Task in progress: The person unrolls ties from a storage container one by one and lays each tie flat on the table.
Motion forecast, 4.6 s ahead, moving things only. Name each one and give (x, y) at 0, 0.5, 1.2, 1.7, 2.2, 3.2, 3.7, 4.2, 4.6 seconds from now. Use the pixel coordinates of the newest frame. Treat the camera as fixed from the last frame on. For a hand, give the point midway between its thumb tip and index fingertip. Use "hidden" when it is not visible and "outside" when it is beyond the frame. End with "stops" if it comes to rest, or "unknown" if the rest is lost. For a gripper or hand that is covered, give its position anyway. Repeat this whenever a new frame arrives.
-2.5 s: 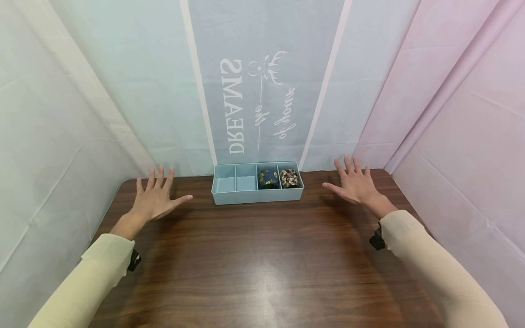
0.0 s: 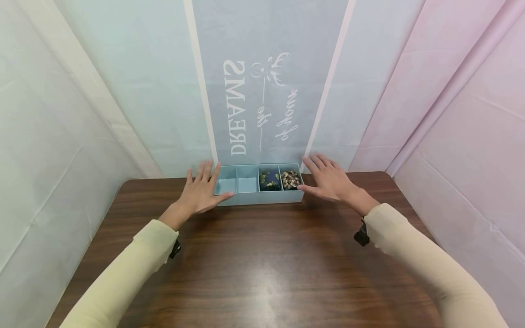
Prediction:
right hand: (306, 173) (295, 174) (282, 176) (275, 177) stops

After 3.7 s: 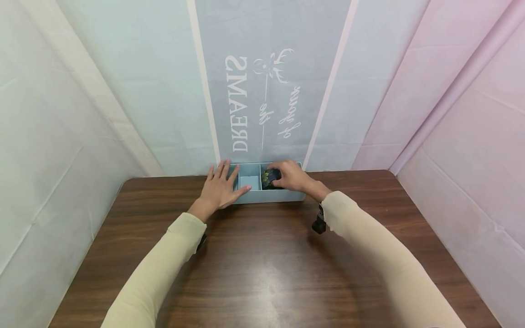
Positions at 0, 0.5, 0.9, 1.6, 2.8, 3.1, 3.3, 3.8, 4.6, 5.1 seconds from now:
navy tie with green flowers: (271, 179) (272, 178) (273, 178) (273, 178) (273, 177) (273, 183) (272, 188) (270, 201) (270, 219) (268, 222)
right hand: (272, 175) (273, 175) (274, 175) (277, 173) (278, 171) (277, 177) (276, 182) (276, 196) (274, 213) (271, 217)

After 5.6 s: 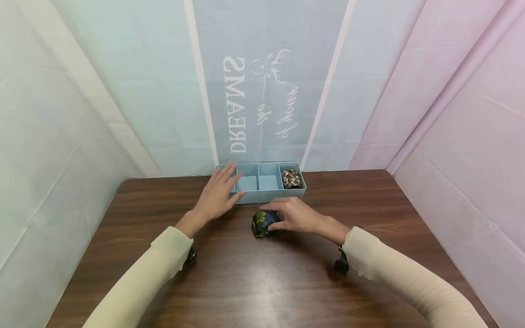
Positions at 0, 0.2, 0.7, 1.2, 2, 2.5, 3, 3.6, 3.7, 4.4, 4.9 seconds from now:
left hand: (246, 183) (251, 194) (255, 214) (257, 222) (256, 226) (256, 228) (263, 223) (267, 228) (267, 228) (264, 230) (260, 230)

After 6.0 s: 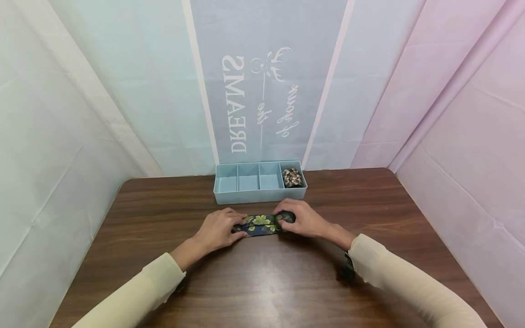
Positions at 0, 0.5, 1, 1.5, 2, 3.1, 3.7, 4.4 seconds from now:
left hand: (249, 231) (243, 232) (239, 232) (239, 232) (259, 224) (267, 229) (265, 229) (260, 229)
right hand: (280, 220) (281, 219) (285, 218) (286, 218) (285, 219) (286, 221) (288, 221) (293, 218)

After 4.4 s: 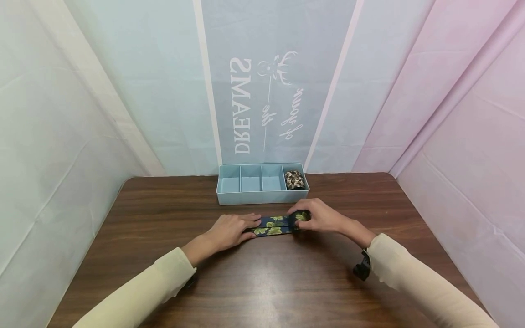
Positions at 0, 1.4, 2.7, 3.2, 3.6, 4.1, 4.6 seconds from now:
left hand: (262, 230) (253, 230) (249, 229) (264, 226) (274, 227) stops

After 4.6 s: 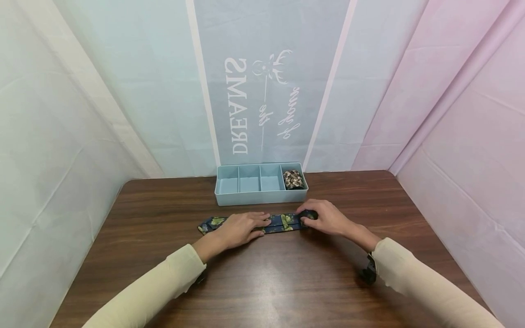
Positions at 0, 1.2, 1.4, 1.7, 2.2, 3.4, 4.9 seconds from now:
left hand: (272, 229) (264, 231) (263, 231) (262, 231) (260, 232) (263, 229) (279, 230)

